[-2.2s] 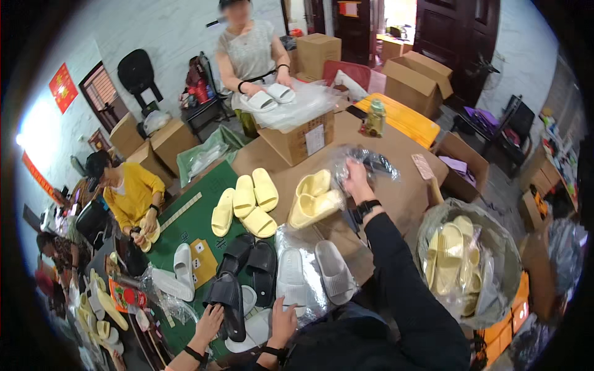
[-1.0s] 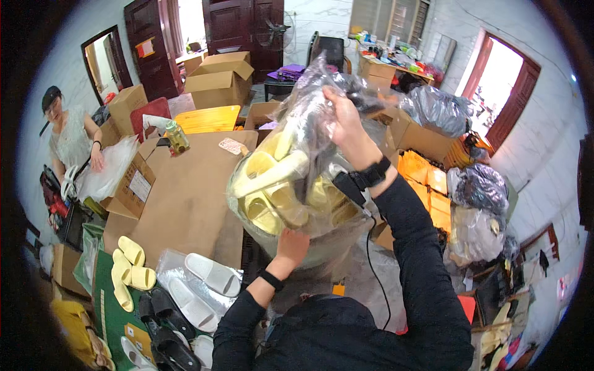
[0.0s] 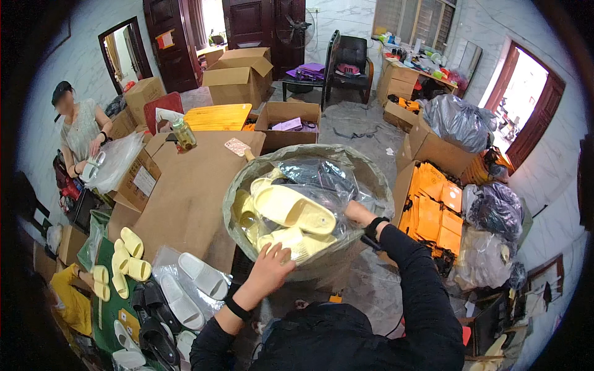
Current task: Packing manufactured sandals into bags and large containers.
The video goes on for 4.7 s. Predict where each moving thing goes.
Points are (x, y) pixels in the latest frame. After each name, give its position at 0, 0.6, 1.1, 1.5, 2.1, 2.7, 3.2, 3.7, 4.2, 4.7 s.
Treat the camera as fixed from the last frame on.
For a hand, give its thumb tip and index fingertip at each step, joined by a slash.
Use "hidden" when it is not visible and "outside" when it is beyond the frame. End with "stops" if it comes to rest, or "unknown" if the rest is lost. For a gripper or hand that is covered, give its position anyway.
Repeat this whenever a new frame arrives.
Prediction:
bagged yellow and black sandals: (297, 206) (106, 234) stops
large green woven sack: (308, 209) (307, 209) (300, 214) (246, 230) (110, 231) stops
pair of white sandals: (192, 288) (192, 288) (192, 288) (192, 288) (192, 288) (201, 284) (204, 291) (168, 270) (173, 258) (204, 250)
stack of clear plastic bags: (186, 284) (186, 284) (186, 284) (186, 284) (186, 284) (171, 284) (156, 276) stops
left hand: (290, 271)/(294, 265) (285, 260)/(283, 257) (287, 261)/(285, 257) (249, 268)/(254, 259) (206, 320)/(205, 312) (211, 330)/(209, 326) (202, 323)/(199, 321) (201, 311)/(188, 317) (190, 301)/(191, 301) (194, 295)/(185, 298)
right hand: (347, 207)/(350, 211) (386, 179)/(392, 180) (394, 187)/(395, 182) (344, 200)/(340, 190) (201, 353)/(192, 343) (209, 284)/(204, 277) (211, 297)/(215, 292) (171, 256)/(173, 258) (175, 249)/(175, 249) (202, 236)/(201, 241)

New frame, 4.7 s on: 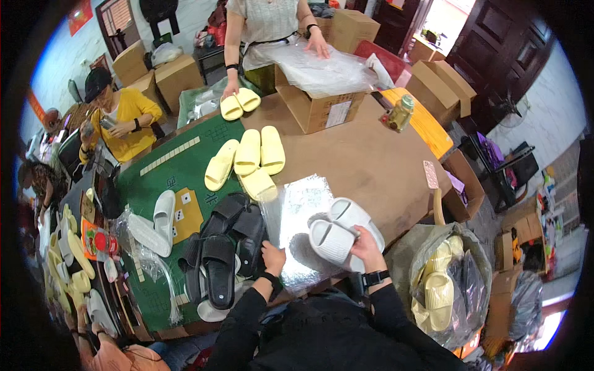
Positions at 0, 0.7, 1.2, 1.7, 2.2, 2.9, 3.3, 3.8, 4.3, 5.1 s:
pair of white sandals: (343, 235) (321, 240) (320, 252) (315, 289) (322, 274) (341, 249) (337, 224) (319, 223) (313, 224) (328, 216)
clear plastic bag: hidden hidden (300, 217) (303, 221) (308, 215) (314, 216) (311, 216) (306, 222) (310, 216) (323, 214)
stack of clear plastic bags: (306, 232) (306, 232) (306, 232) (306, 232) (306, 232) (306, 232) (306, 232) (306, 232) (373, 209) (286, 248)
left hand: (282, 249)/(268, 243) (296, 289)/(302, 276) (286, 263)/(285, 258) (280, 247)/(277, 244) (289, 250)/(289, 244) (309, 255)/(319, 241) (323, 267)/(336, 258) (315, 256)/(320, 250) (300, 246)/(291, 240) (302, 207)/(297, 208)
right hand: (355, 225)/(347, 224) (313, 254)/(314, 244) (340, 260)/(330, 249) (339, 291)/(322, 288) (337, 279)/(331, 278) (328, 260)/(332, 253) (333, 237)/(336, 231) (318, 252)/(315, 231) (361, 232)/(367, 227) (337, 226)/(338, 222)

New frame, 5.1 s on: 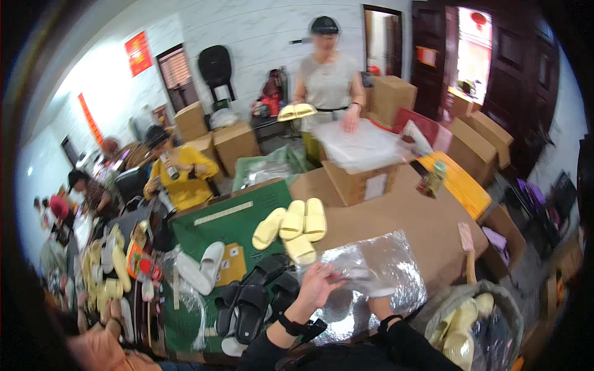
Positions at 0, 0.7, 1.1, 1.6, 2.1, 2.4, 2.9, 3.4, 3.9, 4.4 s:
pair of white sandals: (357, 281) (344, 257) (349, 279) (343, 277) (344, 275) (343, 278) (391, 250) (399, 243) stops
clear plastic bag: (353, 278) (355, 255) (346, 275) (339, 274) (341, 271) (341, 273) (389, 249) (396, 238) stops
pair of white sandals: hidden (120, 322) (120, 322) (120, 322) (120, 322) (120, 322) (120, 322) (120, 322) (120, 322) (228, 305)
left hand: (330, 269)/(325, 270) (375, 275)/(372, 270) (352, 318)/(349, 312) (339, 317)/(338, 313) (341, 321)/(339, 314) (340, 328)/(339, 319) (335, 339)/(338, 328) (333, 344)/(336, 332) (262, 317)/(250, 310) (236, 311)/(217, 309)
right hand: (369, 291)/(370, 288) (330, 323)/(333, 321) (338, 332)/(338, 329) (339, 326)/(333, 313) (360, 306)/(355, 297) (363, 293)/(356, 283) (403, 231)/(403, 220) (379, 269)/(380, 261) (343, 323)/(339, 317) (345, 320)/(345, 310)

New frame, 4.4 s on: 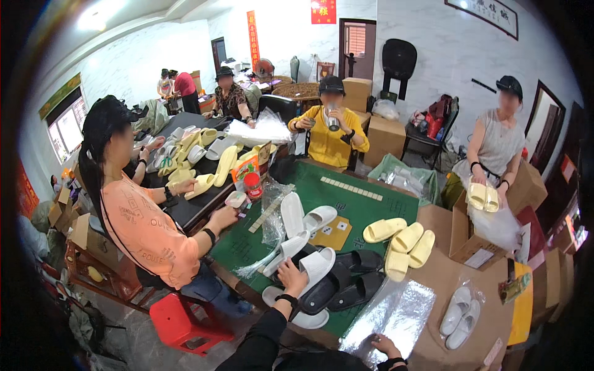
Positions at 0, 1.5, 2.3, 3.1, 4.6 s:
pair of white sandals: (302, 262) (296, 263) (393, 312) (398, 318) (364, 347)
left hand: (303, 272)/(289, 258) (298, 261)/(297, 253) (389, 296)/(390, 294) (357, 349)/(362, 345) (356, 321)/(368, 310)
right hand: (370, 343)/(376, 335) (365, 347)/(375, 334) (373, 342)/(380, 334) (376, 325)/(384, 317) (388, 358)/(383, 357)

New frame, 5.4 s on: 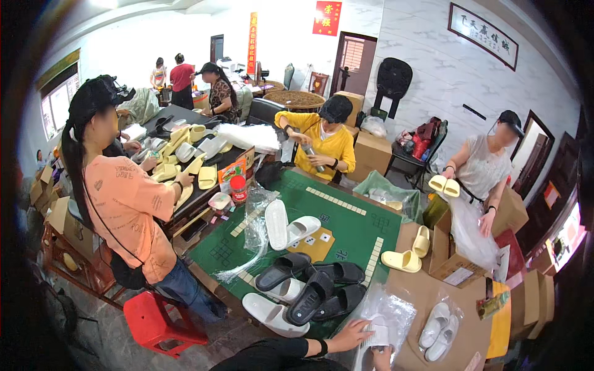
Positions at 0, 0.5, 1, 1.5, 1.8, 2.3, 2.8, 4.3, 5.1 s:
pair of white sandals: (374, 341) (377, 330) (367, 319) (371, 318) (376, 322) (378, 313) (416, 318) (435, 327) (435, 327)
clear plastic bag: (382, 325) (384, 321) (376, 319) (377, 318) (379, 322) (380, 314) (417, 318) (435, 325) (435, 325)
left hand: (367, 336)/(374, 332) (351, 334)/(358, 318) (342, 351)/(346, 349) (352, 338)/(351, 336) (363, 340)/(368, 338) (345, 343)/(349, 343) (318, 355)/(331, 353) (302, 218)/(298, 186) (328, 233)/(315, 206)
right hand: (373, 351)/(378, 347) (377, 339)/(382, 338) (356, 336)/(370, 323) (359, 351)/(377, 329) (354, 351)/(384, 334) (387, 333)/(395, 322) (447, 318)/(449, 315) (343, 357)/(348, 345) (344, 356)/(345, 352)

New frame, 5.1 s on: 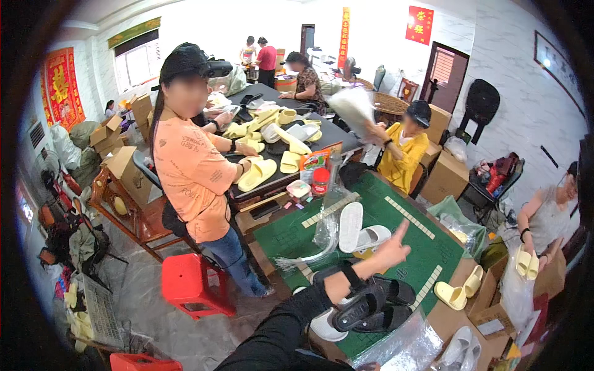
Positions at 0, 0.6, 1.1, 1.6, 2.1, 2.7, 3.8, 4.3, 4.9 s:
pair of black sandals: (357, 304) (357, 304) (357, 304) (357, 304) (357, 304) (368, 295) (406, 357) (391, 360) (398, 355)
left hand: (409, 249)/(404, 219) (334, 127)/(298, 109) (365, 171)/(334, 147) (351, 164)/(340, 145) (376, 331)/(374, 325) (354, 320)/(365, 307) (407, 344)/(410, 343) (361, 361)/(368, 358) (353, 368)/(368, 354)
right hand: (361, 370)/(363, 366) (366, 368)/(366, 366) (362, 369)/(362, 366) (359, 369)/(365, 363) (361, 370)/(368, 364) (359, 367)/(371, 359) outside/(383, 370) outside (390, 357)/(399, 355)

